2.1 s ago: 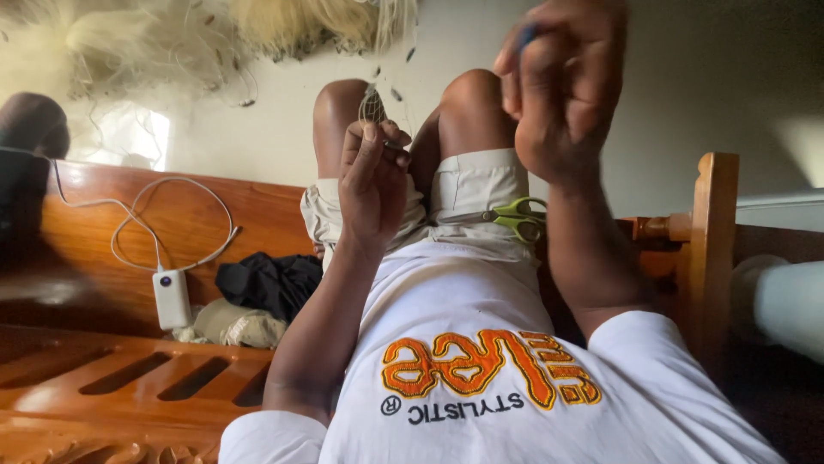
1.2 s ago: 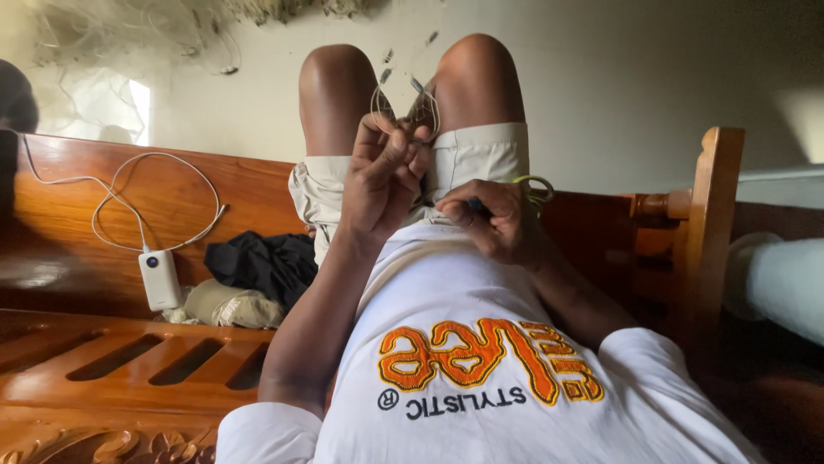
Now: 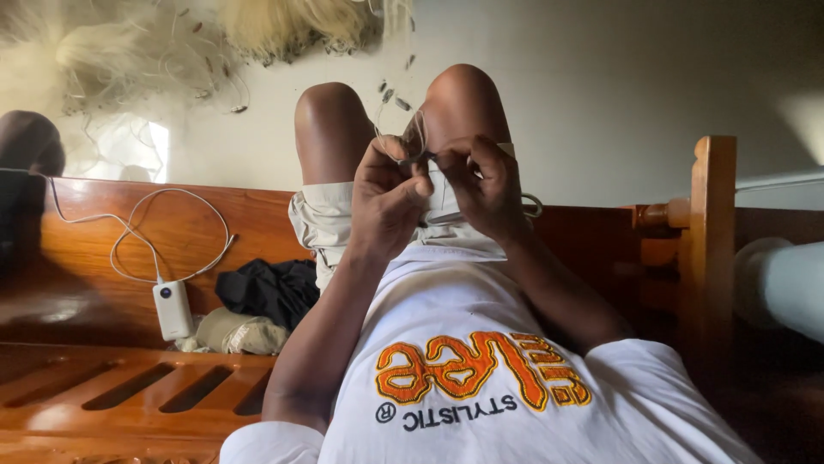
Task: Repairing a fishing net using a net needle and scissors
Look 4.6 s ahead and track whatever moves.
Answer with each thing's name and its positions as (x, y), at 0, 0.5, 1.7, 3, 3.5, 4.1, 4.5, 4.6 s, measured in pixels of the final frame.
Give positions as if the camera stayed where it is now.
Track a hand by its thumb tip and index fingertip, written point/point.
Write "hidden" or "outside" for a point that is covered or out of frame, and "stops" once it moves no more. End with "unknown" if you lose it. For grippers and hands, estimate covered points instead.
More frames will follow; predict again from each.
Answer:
blue net needle: (435, 157) (463, 189) hidden (449, 228) (390, 214) (373, 136) (370, 115) (366, 111)
translucent fishing net with sinkers: (402, 131) (406, 133) (379, 138) (355, 132) (370, 122) (361, 120) (359, 105) (357, 103)
left hand: (433, 186)/(403, 159) (432, 195)/(404, 158) (392, 170)/(380, 164) (361, 159)/(352, 154) (383, 157)/(367, 149) (360, 168)/(350, 158) (364, 147)/(352, 138) (362, 148)/(348, 136)
right hand: (441, 153)/(444, 158) (434, 186)/(428, 172) (414, 199)/(396, 180) (414, 227)/(400, 224) (362, 236)/(344, 197) (377, 126)/(374, 119) (369, 119)/(357, 91) (367, 116)/(350, 88)

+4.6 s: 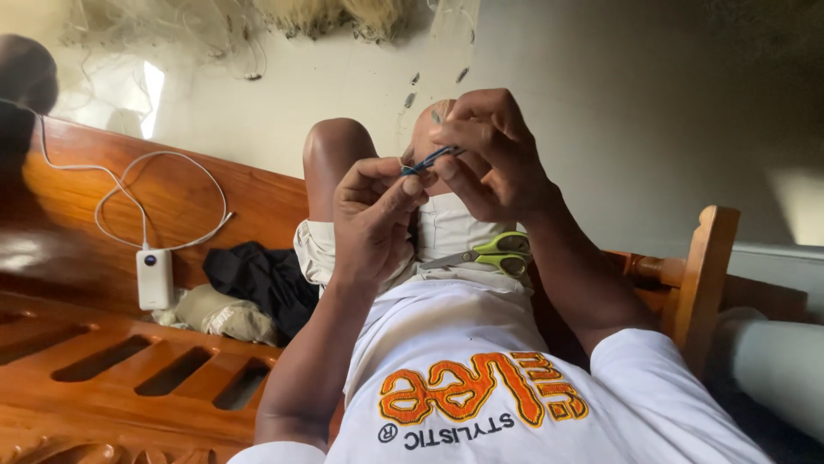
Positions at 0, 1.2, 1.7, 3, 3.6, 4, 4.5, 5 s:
blue net needle: (438, 156) (438, 280) (439, 424) (454, 180) (458, 185) (463, 184) (613, 340) (432, 408)
translucent fishing net with sinkers: (420, 135) (419, 125) (408, 125) (410, 146) (413, 152) (433, 149) (424, 141) (423, 140)
left hand: (417, 182)/(402, 166) (410, 162)/(403, 150) (399, 166)/(399, 149) (394, 192)/(389, 183) (405, 198)/(400, 188) (421, 195)/(413, 186) (418, 189)/(411, 184) (434, 197)/(412, 184)
right hand: (438, 160)/(428, 130) (427, 287)/(409, 273) (446, 419)/(413, 430) (465, 181)/(460, 170) (469, 184)/(464, 179) (477, 186)/(476, 175) (596, 320)/(564, 305) (446, 404)/(432, 401)

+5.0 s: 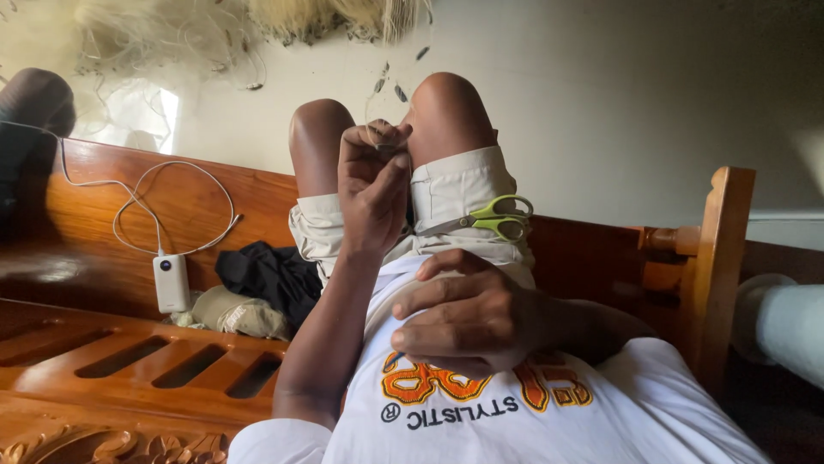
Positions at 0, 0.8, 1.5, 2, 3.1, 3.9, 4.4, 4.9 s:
blue net needle: (399, 354) (420, 170) (484, 221) (461, 245) (478, 267) (432, 269) (428, 166) (440, 144)
translucent fishing net with sinkers: (385, 103) (389, 126) (413, 130) (396, 128) (399, 143) (405, 138) (387, 137) (404, 116)
left hand: (402, 160)/(378, 148) (385, 164)/(377, 163) (411, 180)/(394, 174) (402, 179)/(381, 171) (402, 188)/(384, 183) (433, 198)/(393, 182) (385, 165)/(374, 172) (392, 144)/(387, 149)
right hand: (414, 350)/(398, 347) (434, 174)/(425, 172) (474, 229)/(473, 197) (439, 244)/(428, 229) (448, 265)/(431, 255) (426, 315)/(401, 255) (445, 162)/(434, 155) (443, 138)/(439, 140)

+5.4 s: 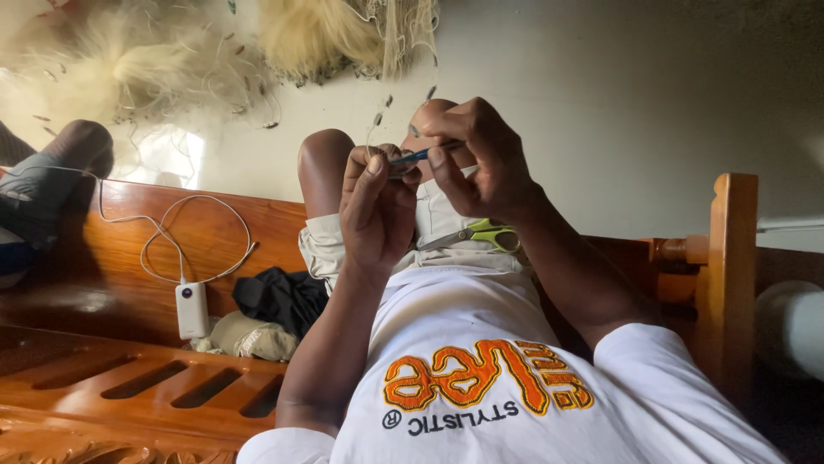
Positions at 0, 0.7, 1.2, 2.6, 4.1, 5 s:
blue net needle: (422, 155) (414, 173) (543, 160) (481, 252) (412, 185) (493, 221)
translucent fishing net with sinkers: (397, 130) (403, 135) (410, 139) (410, 150) (408, 147) (408, 156)
left hand: (376, 162)/(375, 163) (389, 170)/(389, 174) (388, 175)/(391, 178) (392, 185)/(400, 183) (391, 180)/(394, 188) (404, 198)/(396, 199)
right hand: (435, 151)/(425, 132) (425, 172)/(412, 147) (544, 180)/(555, 154) (449, 258)/(442, 249) (429, 172)/(438, 165) (473, 235)/(477, 217)

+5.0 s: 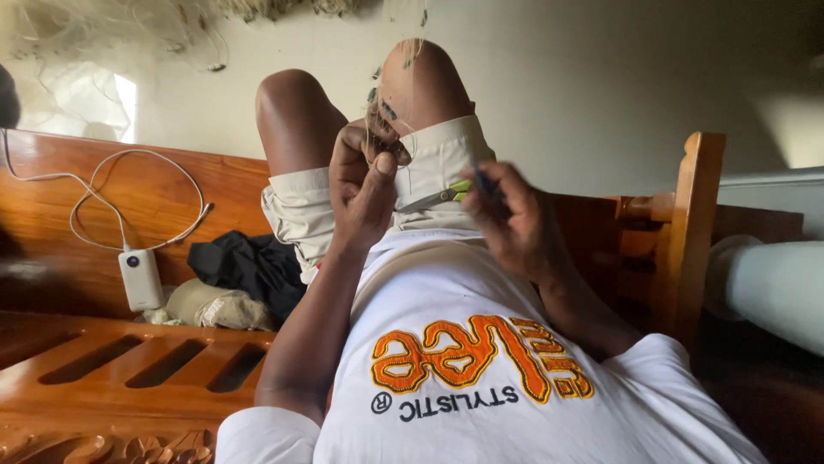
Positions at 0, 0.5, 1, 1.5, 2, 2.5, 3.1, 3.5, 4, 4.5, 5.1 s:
blue net needle: (484, 184) (480, 241) (540, 151) (522, 179) (489, 193) (497, 192) (532, 166) (529, 171) (525, 179) (533, 194) (533, 193)
green-handled scissors: (453, 193) (453, 193) (453, 193) (453, 193) (464, 188) (468, 179) (514, 141) (541, 197) (499, 158) (499, 161) (499, 166)
translucent fishing net with sinkers: (389, 107) (401, 99) (410, 76) (404, 72) (427, 78) (421, 82) (412, 87) (413, 82) (419, 90) (423, 89) (417, 89)
left hand: (386, 158)/(375, 159) (415, 145)/(395, 161) (416, 118)/(403, 120) (418, 124)/(400, 124) (435, 124)/(430, 130) (434, 133)/(428, 139) (423, 139)/(412, 146) (456, 138)/(414, 139) (472, 169)/(415, 143) (474, 173)/(415, 143) (435, 157)/(393, 152)
right hand: (462, 200)/(465, 179) (453, 235)/(433, 233) (524, 156)/(509, 135) (508, 171)/(500, 155) (483, 204)/(485, 173) (493, 200)/(483, 163) (528, 172)/(530, 140) (521, 230)/(546, 173) (506, 191)/(524, 153) (512, 188)/(521, 147) (507, 185)/(513, 150)

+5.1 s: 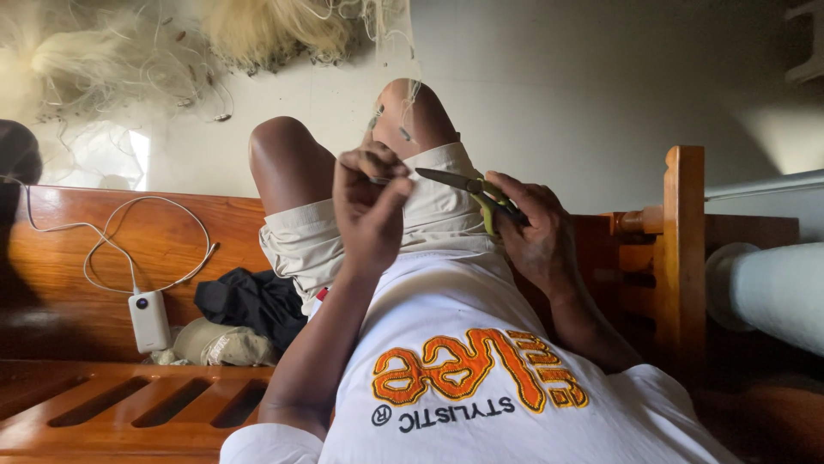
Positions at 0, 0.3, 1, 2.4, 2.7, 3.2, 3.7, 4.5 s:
blue net needle: (512, 211) (508, 210) (499, 206) (500, 188) (495, 188) (495, 184) (500, 194) (536, 223)
green-handled scissors: (476, 188) (461, 215) (474, 182) (461, 152) (457, 157) (456, 153) (463, 162) (450, 211)
translucent fishing net with sinkers: (393, 125) (359, 108) (331, 117) (364, 120) (364, 121) (364, 118) (350, 107) (267, 97)
left hand: (413, 183)/(376, 180) (353, 156)/(353, 147) (343, 151)/(333, 157) (370, 159)/(357, 164) (370, 163)/(357, 167) (373, 162)/(359, 165) (357, 145)/(345, 148) (244, 134)/(240, 136)
right hand: (489, 206)/(490, 174) (481, 237)/(472, 205) (482, 213)/(486, 171) (482, 178)/(476, 136) (484, 179)/(473, 142) (488, 173)/(475, 136) (488, 191)/(482, 148) (493, 219)/(487, 192)

